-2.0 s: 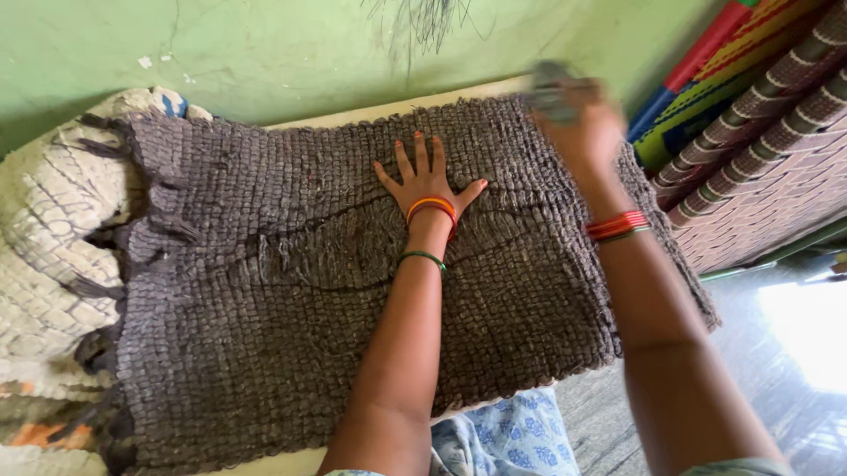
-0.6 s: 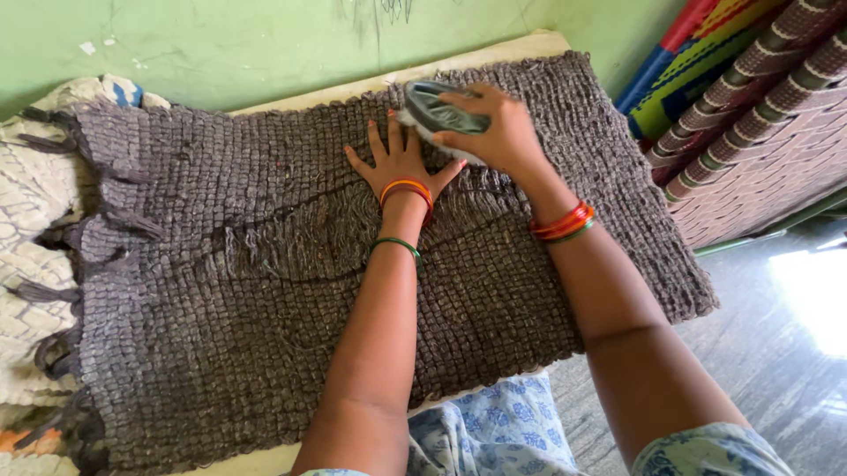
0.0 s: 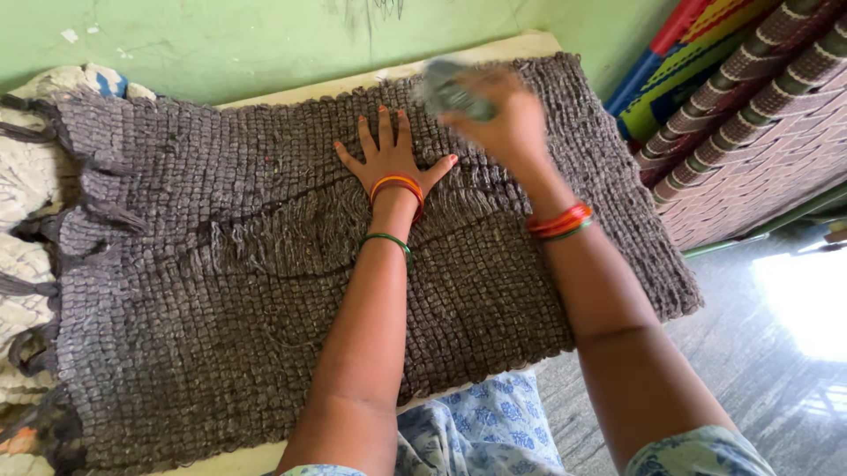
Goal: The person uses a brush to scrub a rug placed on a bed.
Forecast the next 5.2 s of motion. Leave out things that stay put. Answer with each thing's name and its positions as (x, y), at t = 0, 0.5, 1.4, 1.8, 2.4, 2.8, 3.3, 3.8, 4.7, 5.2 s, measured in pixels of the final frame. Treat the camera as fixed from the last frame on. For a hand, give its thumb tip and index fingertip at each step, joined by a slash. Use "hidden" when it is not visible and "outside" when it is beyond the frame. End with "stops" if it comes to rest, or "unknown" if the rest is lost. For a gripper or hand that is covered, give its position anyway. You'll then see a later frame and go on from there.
grey-green oval scrub brush: (455, 93) (669, 93) (633, 242) (608, 268) (604, 296) (754, 257) (754, 245) (718, 260) (518, 390) (381, 126)
left hand: (456, 162)/(401, 114) (465, 158)/(410, 102) (533, 225)/(517, 166) (537, 239)/(538, 192) (534, 238)/(538, 196) (541, 244)/(537, 198) (512, 243)/(502, 200) (445, 253)/(443, 207) (401, 256)/(404, 204) (357, 220)/(321, 162)
right hand: (448, 123)/(461, 83) (630, 109)/(666, 76) (623, 261)/(646, 230) (610, 292)/(643, 259) (613, 319)/(645, 289) (702, 269)/(747, 248) (709, 249)/(754, 232) (692, 273)/(724, 255) (539, 408)/(473, 349) (383, 138)/(398, 97)

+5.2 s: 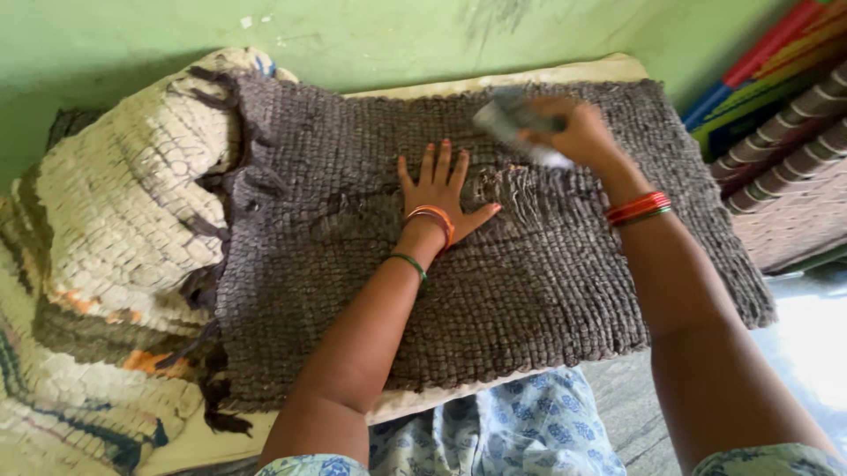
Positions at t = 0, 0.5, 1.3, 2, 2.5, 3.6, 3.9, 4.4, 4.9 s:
grey-green oval scrub brush: (523, 126) (494, 85) (390, 89) (519, 110) (676, 181) (842, 279) (656, 279) (635, 228) (750, 308)
left hand: (495, 208)/(461, 153) (478, 182)/(419, 140) (472, 174)/(406, 158) (474, 176)/(405, 153) (468, 176)/(402, 154) (606, 229)/(607, 192) (606, 224)/(609, 188) (590, 226)/(604, 191) (598, 224)/(611, 191)
right hand: (526, 137)/(543, 101) (486, 121)/(494, 82) (403, 125)/(393, 84) (528, 125)/(539, 90) (674, 195)/(692, 175) (777, 285)/(823, 268) (644, 313)/(672, 266) (626, 262)/(646, 201) (741, 335)/(714, 280)

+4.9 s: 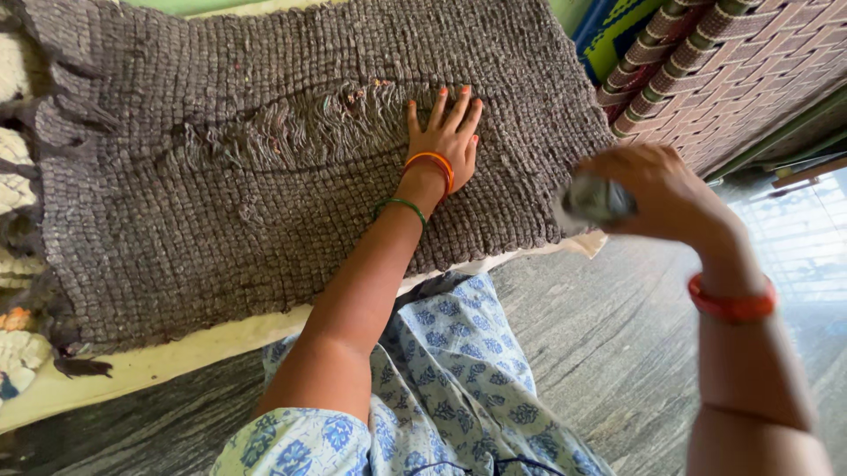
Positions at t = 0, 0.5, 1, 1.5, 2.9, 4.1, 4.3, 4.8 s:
grey-green oval scrub brush: (598, 200) (576, 250) (390, 149) (430, 229) (125, 307) (74, 46) outside outside
left hand: (474, 138)/(486, 103) (475, 146)/(494, 118) (369, 135)/(387, 113) (364, 132)/(379, 109) (141, 172)/(139, 133) (189, 111)/(69, 70) (190, 105)/(64, 64) (234, 98)/(207, 54)
right hand: (594, 229)/(566, 175) (582, 276)/(543, 224) (385, 202)/(383, 120) (421, 265)/(390, 198) (129, 340)/(95, 268) (100, 78)/(57, 20) (163, 2)/outside outside

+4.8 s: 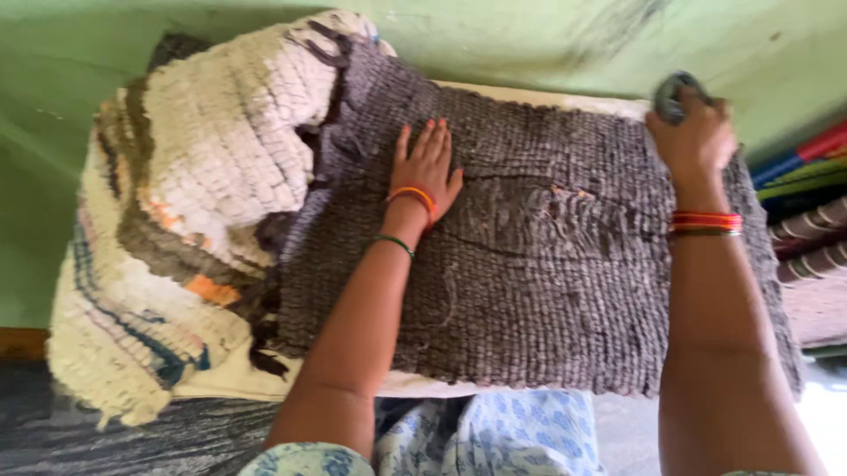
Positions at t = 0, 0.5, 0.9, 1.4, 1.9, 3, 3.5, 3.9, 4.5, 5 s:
grey-green oval scrub brush: (680, 100) (771, 174) (693, 210) (709, 265) (773, 319) (827, 339) (753, 411) (644, 286) (612, 368) (460, 333)
left hand: (461, 174)/(451, 132) (463, 172)/(464, 143) (457, 173)/(458, 143) (651, 252)/(656, 214) (649, 267)/(658, 230) (647, 261)/(663, 232) (644, 252)/(659, 242) (576, 228)/(593, 206) (540, 229)/(552, 199) (384, 210)/(397, 179)
right hand: (635, 118)/(668, 81) (721, 177)/(766, 161) (681, 219)/(712, 198) (692, 290)/(730, 255) (745, 337)/(783, 320) (775, 348)/(840, 324) (747, 428)/(733, 365) (649, 313)/(652, 257) (598, 381)/(587, 324) (447, 364)/(437, 288)

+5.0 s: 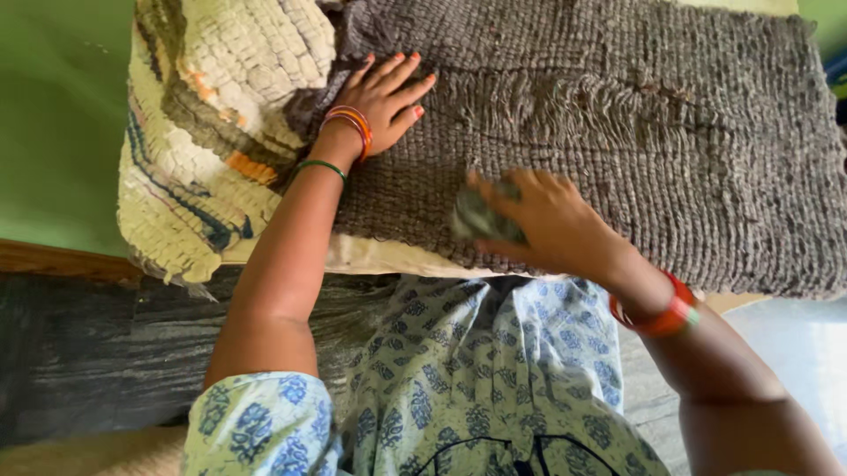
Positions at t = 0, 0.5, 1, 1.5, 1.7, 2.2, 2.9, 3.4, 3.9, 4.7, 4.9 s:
grey-green oval scrub brush: (490, 216) (386, 246) (485, 110) outside (565, 15) (589, 34) (681, 51) outside outside (787, 217) outside
left hand: (417, 108)/(431, 76) (358, 55)/(380, 34) (446, 57)/(431, 14) (448, 58)/outside (454, 54)/outside (519, 34)/outside (652, 47)/(641, 4) (659, 47)/(647, 4) (662, 44)/(648, 2) (767, 175)/(778, 136) (766, 172)/(779, 141)
right hand: (475, 244)/(468, 172) (378, 278)/(360, 201) (484, 134)/(496, 83) (432, 22)/outside (543, 15)/outside (579, 58)/(608, 12) (691, 76)/(717, 51) (799, 68)/outside outside (769, 244)/(813, 220) outside

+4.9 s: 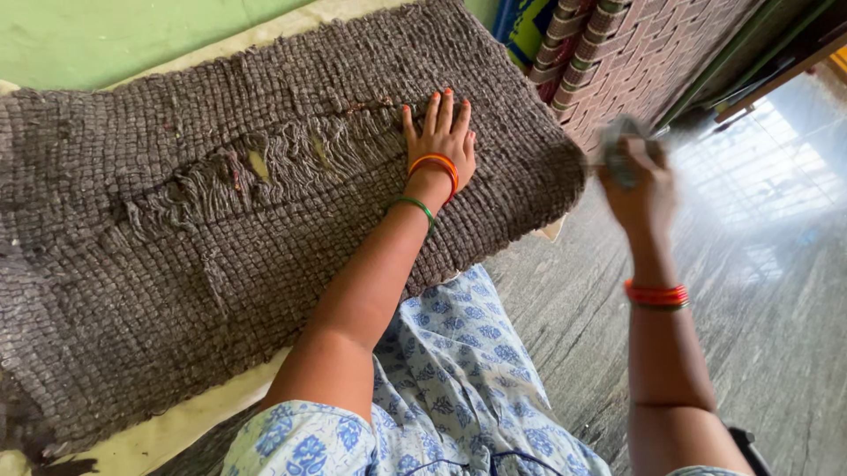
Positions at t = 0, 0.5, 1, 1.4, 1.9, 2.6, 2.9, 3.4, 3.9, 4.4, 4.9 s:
grey-green oval scrub brush: (625, 152) (562, 183) (518, 189) (563, 160) (586, 136) (523, 119) (372, 147) (223, 78) (179, 58) (109, 137) (21, 125)
left hand: (470, 132)/(466, 100) (466, 132)/(462, 101) (467, 134)/(464, 101) (398, 166)/(388, 118) (392, 166)/(381, 117) (376, 147)/(363, 99) (381, 175)/(363, 115) (274, 111)/(205, 63) (202, 87)/(136, 30) (143, 174)/(53, 96) (117, 194)/outside
right hand: (591, 165)/(614, 144) (543, 202)/(563, 173) (511, 212)/(528, 179) (534, 186)/(558, 152) (546, 157)/(573, 123) (505, 150)/(524, 116) (379, 165)/(372, 104) (418, 119)/(400, 109) (393, 136)/(389, 113) (371, 121)/(386, 91) (36, 157)/outside

